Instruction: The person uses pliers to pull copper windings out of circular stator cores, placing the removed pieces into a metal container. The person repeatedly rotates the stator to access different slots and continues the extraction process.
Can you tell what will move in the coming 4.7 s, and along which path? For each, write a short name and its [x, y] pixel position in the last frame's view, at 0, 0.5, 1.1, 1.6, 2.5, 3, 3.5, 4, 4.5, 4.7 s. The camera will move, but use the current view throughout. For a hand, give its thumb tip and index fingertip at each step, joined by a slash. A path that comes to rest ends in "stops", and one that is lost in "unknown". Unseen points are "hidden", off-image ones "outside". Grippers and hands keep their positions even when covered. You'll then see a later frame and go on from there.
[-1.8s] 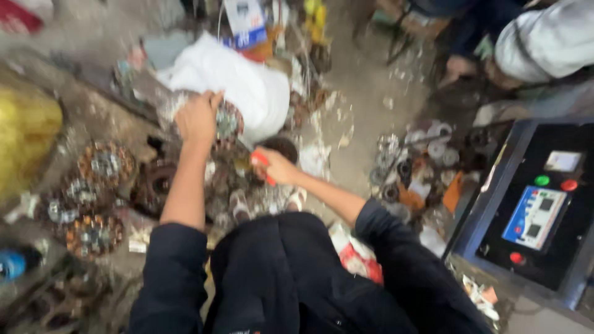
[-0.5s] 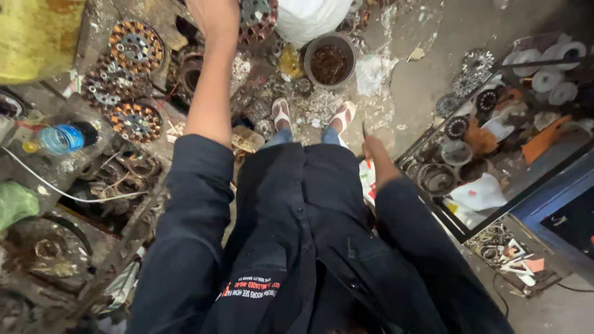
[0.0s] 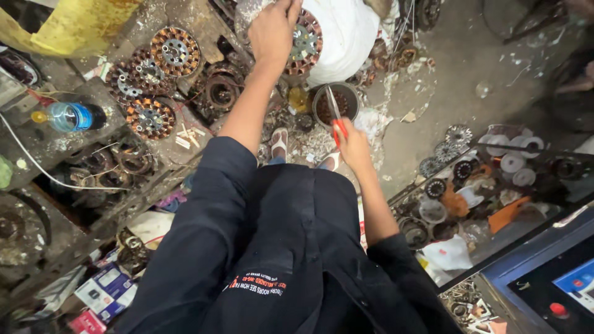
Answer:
red-handled long-nose pliers: [337, 120] [333, 85] [322, 93] [316, 96] [314, 90] [315, 112] [313, 106] [314, 98] [316, 102] [324, 100]
round stator with copper windings: [294, 43] [296, 42] [294, 50] [296, 50] [298, 46] [296, 42] [299, 39] [305, 41] [309, 50] [314, 46]
left hand: [299, 1]/[289, 8] [299, 0]/[288, 12] [303, 5]/[290, 19] [305, 11]/[290, 25] [307, 3]/[292, 15] outside/[291, 13] outside/[293, 13] outside/[303, 8] [320, 7]/[306, 16] [319, 8]/[304, 17]
right hand: [338, 128]/[338, 124] [338, 101]/[337, 91] [329, 101]/[328, 90] [315, 114]/[318, 105] [311, 95]/[315, 87] [317, 120]/[300, 116] [312, 113]/[294, 113] [322, 100]/[313, 107] [309, 105]/[310, 114] [316, 105]/[317, 114]

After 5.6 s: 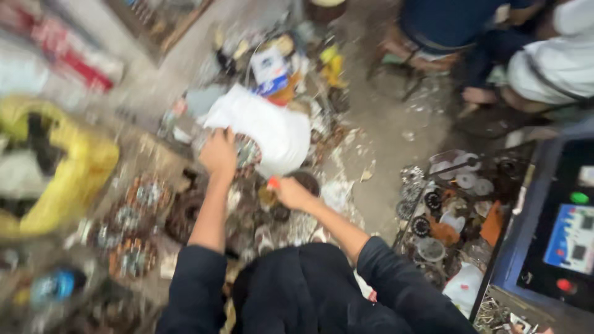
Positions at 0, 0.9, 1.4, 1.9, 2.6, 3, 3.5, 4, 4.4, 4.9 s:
red-handled long-nose pliers: [271, 181] [274, 198] [323, 219] [326, 228] [275, 192] [279, 190] [275, 192] [272, 204] [270, 198] [276, 211]
round stator with copper windings: [240, 153] hidden hidden hidden [242, 167] [249, 162] [246, 164] [244, 172] [242, 170] [238, 167]
right hand: [272, 190]/[272, 189] [281, 197]/[277, 185] [323, 227]/[321, 223] [320, 228]/[320, 225] [283, 200]/[281, 195] [285, 196]/[285, 193] [281, 202]/[282, 198] [270, 203]/[272, 195] [265, 199]/[265, 200] [276, 214]/[269, 219]

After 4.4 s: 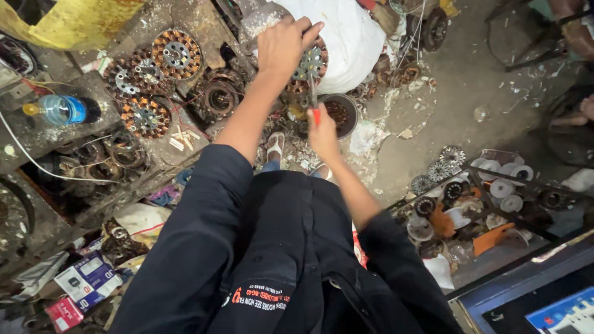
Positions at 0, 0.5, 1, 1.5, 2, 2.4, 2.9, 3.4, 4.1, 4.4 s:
red-handled long-nose pliers: [316, 109] [315, 126] [312, 115] [315, 108] [314, 107] [323, 114] [324, 108] [331, 105] [325, 97] [329, 90]
round stator with copper windings: [303, 62] [301, 56] [302, 54] [313, 55] [319, 56] [312, 62] [317, 56] [316, 61] [309, 55] [306, 53]
left hand: [319, 25]/[303, 30] [321, 19]/[304, 25] [320, 17]/[303, 25] [329, 16]/[312, 21] [335, 22]/[317, 25] [320, 33]/[302, 37] [332, 20]/[317, 22] [344, 34]/[326, 32] [334, 22]/[315, 25] [323, 19]/[307, 24]
right hand: [310, 107]/[309, 109] [313, 129]/[303, 130] [310, 122]/[300, 126] [318, 109]/[312, 119] [307, 113]/[306, 118] [313, 121]/[315, 123] [320, 111]/[324, 111] [326, 113]/[329, 113] [328, 104]/[330, 102] [331, 100]/[337, 100]

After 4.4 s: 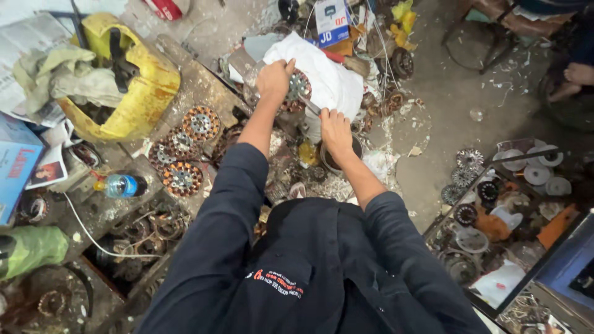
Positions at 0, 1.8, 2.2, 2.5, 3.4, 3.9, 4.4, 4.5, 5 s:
red-handled long-nose pliers: [317, 111] [416, 215] [407, 200] [410, 198] [420, 213] [419, 218] [413, 205] stops
left hand: [296, 61]/[286, 71] [278, 67]/[269, 71] [287, 56]/[278, 60] [286, 55]/[276, 60] [291, 54]/[280, 59] [288, 53]/[278, 58] [286, 53]/[276, 57] [286, 54]/[277, 58] [289, 56]/[280, 60]
right hand: [322, 118]/[326, 117] [410, 194]/[405, 200] [402, 189]/[397, 193] [404, 189]/[400, 191] [411, 200]/[405, 202] [412, 207]/[407, 209] [405, 197]/[401, 199] stops

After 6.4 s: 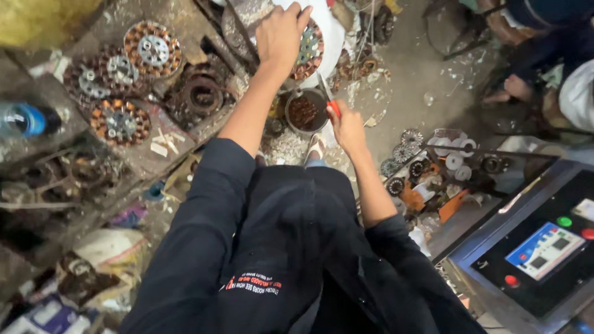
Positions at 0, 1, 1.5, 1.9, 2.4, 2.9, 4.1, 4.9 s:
red-handled long-nose pliers: [331, 103] [329, 83] [332, 79] [327, 81] [320, 77] [317, 80] [324, 81] [326, 107]
round stator with copper windings: [298, 50] [300, 35] [295, 48] [296, 50] [291, 45] [280, 54] [288, 50] [288, 51]
left hand: [310, 9]/[298, 11] [308, 1]/[296, 0] [300, 7]/[286, 10] [299, 8]/[284, 12] [292, 5]/[279, 11] [279, 14]/[267, 14] [291, 10]/[278, 14] [288, 10]/[274, 18]
right hand: [330, 106]/[334, 102] [340, 95]/[341, 90] [342, 91]/[340, 83] [339, 93]/[337, 87] [332, 97]/[329, 86] [328, 87]/[329, 86] [326, 90]/[328, 82] [326, 112]/[318, 118]

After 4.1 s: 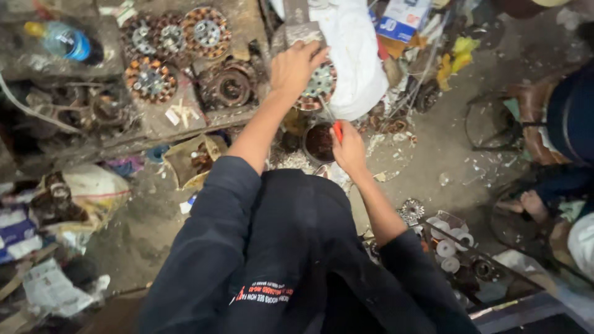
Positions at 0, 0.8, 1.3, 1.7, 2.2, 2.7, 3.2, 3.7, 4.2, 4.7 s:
red-handled long-nose pliers: [334, 123] [327, 147] [320, 129] [323, 135] [338, 132] [338, 132] [331, 139] [338, 177] [356, 196] [330, 143]
round stator with copper windings: [312, 84] [311, 85] [310, 86] [319, 88] [331, 89] [334, 90] [329, 93] [327, 89] [324, 86] [321, 83]
left hand: [327, 54]/[315, 52] [324, 53]/[311, 54] [324, 53]/[312, 54] [333, 59]/[321, 56] [338, 66]/[347, 55] [352, 62]/[340, 63] [343, 63]/[329, 62] unknown
right hand: [333, 132]/[337, 126] [324, 151]/[315, 153] [329, 141]/[315, 137] [313, 138]/[315, 140] [343, 142]/[343, 136] [340, 151]/[343, 136] [334, 152]/[339, 135] [339, 184]/[339, 173] [350, 189]/[348, 189] [328, 148]/[330, 144]

